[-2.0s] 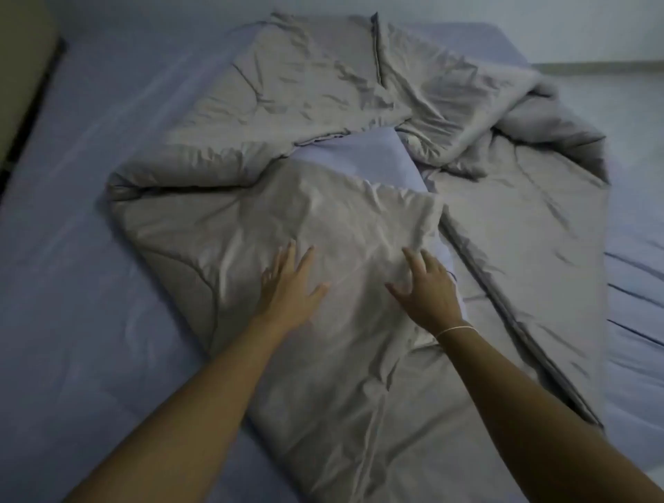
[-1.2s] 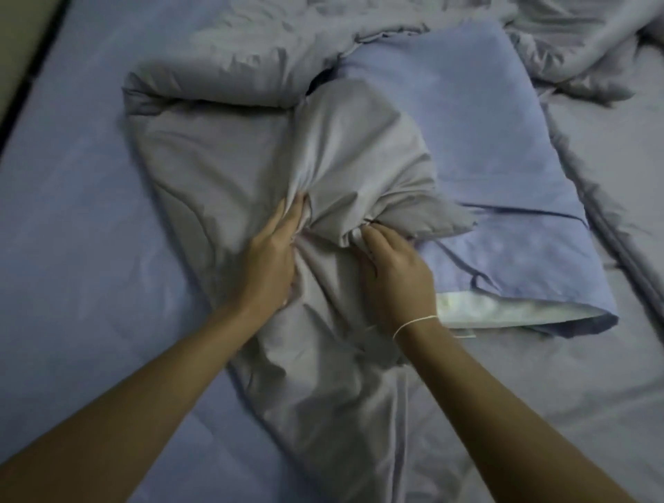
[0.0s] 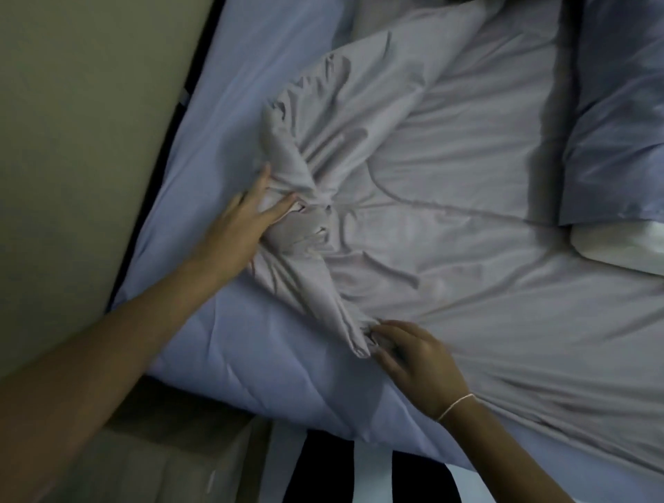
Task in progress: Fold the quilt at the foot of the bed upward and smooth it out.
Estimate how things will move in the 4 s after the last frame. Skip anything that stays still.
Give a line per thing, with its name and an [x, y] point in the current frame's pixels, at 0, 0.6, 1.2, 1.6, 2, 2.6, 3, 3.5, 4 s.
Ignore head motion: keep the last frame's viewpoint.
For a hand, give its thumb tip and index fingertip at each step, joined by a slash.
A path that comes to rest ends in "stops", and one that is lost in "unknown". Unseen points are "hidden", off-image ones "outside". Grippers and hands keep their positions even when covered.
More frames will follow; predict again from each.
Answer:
grey satin quilt: [446, 218] [394, 204] [299, 215] [299, 213] [299, 212] [334, 242] [392, 243] [586, 176] [586, 176]
left hand: [246, 223]/[296, 195] [268, 228]/[241, 170] [135, 292]/[134, 257] [158, 313]/[147, 283] [175, 291]/[163, 257] [190, 324]/[177, 291] [243, 361]/[220, 330] outside unknown
right hand: [375, 349]/[373, 328] [360, 142]/[384, 136] [166, 116]/[169, 114] [184, 224]/[182, 191] [279, 256]/[286, 225] [280, 349]/[272, 318] [320, 414]/[313, 372] outside unknown

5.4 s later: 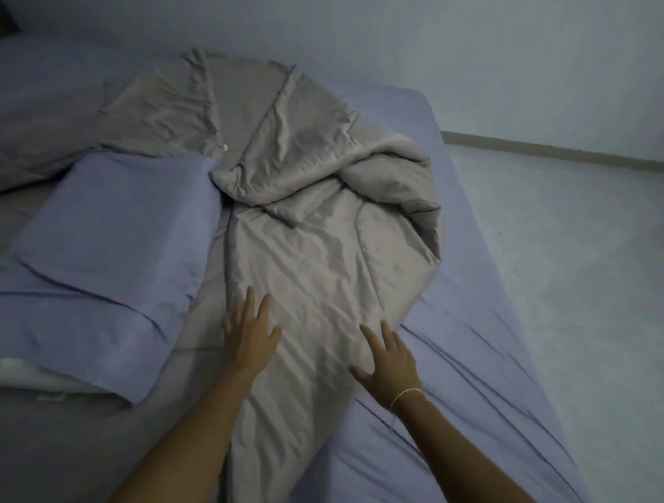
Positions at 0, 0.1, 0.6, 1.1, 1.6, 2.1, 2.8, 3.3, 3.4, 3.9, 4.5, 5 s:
grey satin quilt: [259, 239] [259, 239] [282, 318] [308, 333] [290, 327] [314, 350] [449, 377] [269, 293] stops
left hand: [282, 325]/[268, 294] [290, 309]/[273, 278] [289, 337]/[291, 325] [347, 374]/[339, 370] [282, 312]/[255, 289] [327, 347]/[318, 333] [528, 417]/[508, 379] [520, 442]/[500, 408] [519, 443]/[501, 409] [502, 456]/[486, 423] [487, 464]/[471, 433] outside/[582, 468]
right hand: [348, 365]/[364, 323] [341, 334]/[353, 295] [340, 330]/[341, 316] [433, 398]/[419, 390] [307, 322]/[307, 290] [366, 347]/[359, 337] [644, 487]/[639, 472] [619, 479]/[616, 463] [594, 465]/[594, 453] [590, 459]/[585, 445] [562, 476]/[568, 454] outside

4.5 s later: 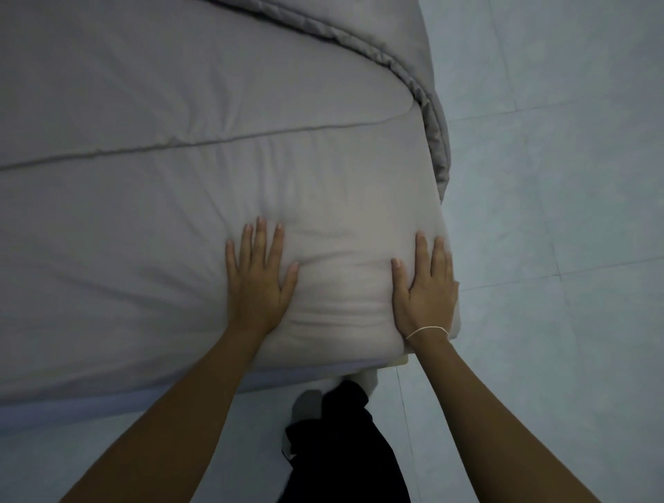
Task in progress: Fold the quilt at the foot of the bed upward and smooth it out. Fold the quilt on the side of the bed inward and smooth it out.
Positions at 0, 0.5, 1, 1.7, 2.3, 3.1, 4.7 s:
grey satin quilt: [213, 187] [213, 187] [213, 187] [213, 187] [213, 187] [213, 187] outside
left hand: [292, 262]/[277, 229] [312, 280]/[301, 227] unknown
right hand: [398, 261]/[424, 234] [483, 265]/[516, 213] unknown

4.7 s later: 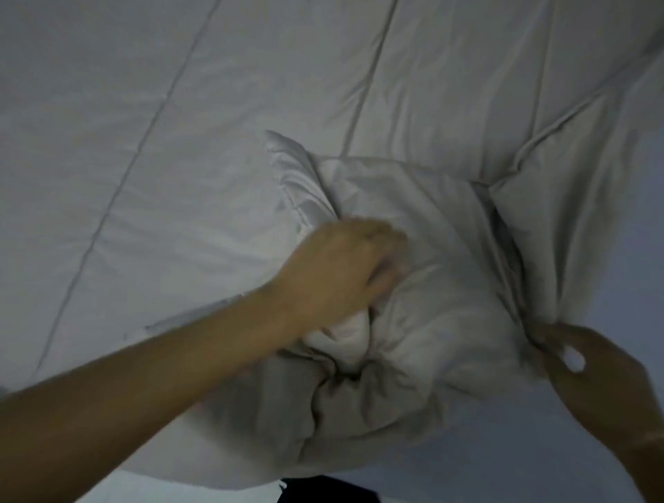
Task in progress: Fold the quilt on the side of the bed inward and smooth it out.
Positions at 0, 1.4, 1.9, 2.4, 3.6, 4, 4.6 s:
grey satin quilt: [301, 207] [425, 307] [321, 119] stops
left hand: [408, 268]/[409, 235] outside outside/[603, 466] [567, 490]/[555, 436] unknown
right hand: [536, 347]/[528, 335] outside outside outside unknown

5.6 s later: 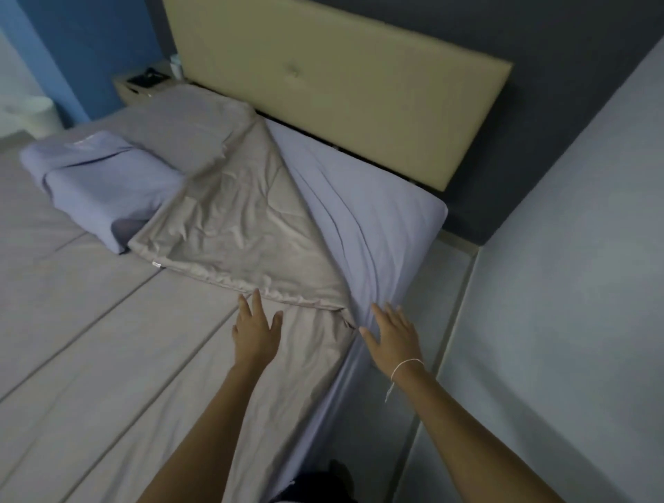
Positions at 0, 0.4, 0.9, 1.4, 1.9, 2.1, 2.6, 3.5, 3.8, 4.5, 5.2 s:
grey satin quilt: [140, 285] [140, 285] [140, 285] [192, 326] [217, 298] [205, 312] [234, 293] [274, 206] [281, 217] [316, 230] [322, 238]
left hand: [279, 313]/[255, 291] [272, 266]/[245, 259] [250, 245]/[227, 242] [254, 255]/[238, 252] [273, 239]/[258, 242] [258, 252]/[227, 261] [288, 208]/[281, 202] [368, 165]/[372, 165] [361, 163]/[358, 165] [392, 176]/[384, 171] [383, 169]/[379, 170]
right hand: [363, 326]/[375, 302] [346, 275]/[348, 252] [315, 241]/[305, 221] [290, 241]/[279, 228] [335, 212]/[328, 210] [287, 215]/[282, 198] [321, 196]/[317, 196] [393, 160]/[397, 163] [404, 193]/[402, 189] [432, 187]/[433, 195] [436, 194]/[435, 197]

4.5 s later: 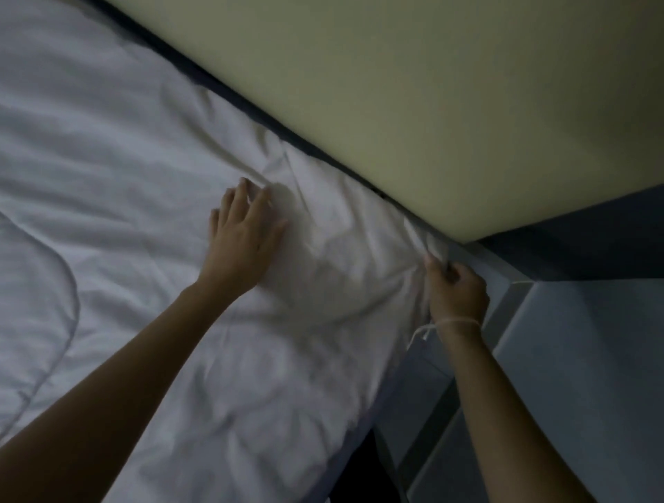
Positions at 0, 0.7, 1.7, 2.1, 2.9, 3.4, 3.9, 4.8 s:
grey satin quilt: [182, 254] [214, 260] [195, 272] stops
left hand: [284, 221]/[268, 184] [279, 162]/[276, 153] [133, 228]/[90, 210] [324, 285]/[329, 245] [368, 360]/[359, 309] [218, 316]/[199, 273] [331, 496]/[356, 450] unknown
right hand: [433, 253]/[431, 274] [446, 256]/[441, 271] [338, 271]/[361, 234] [423, 284]/[451, 260] [410, 288]/[426, 255] [351, 293]/[371, 252] [417, 299]/[438, 266] outside

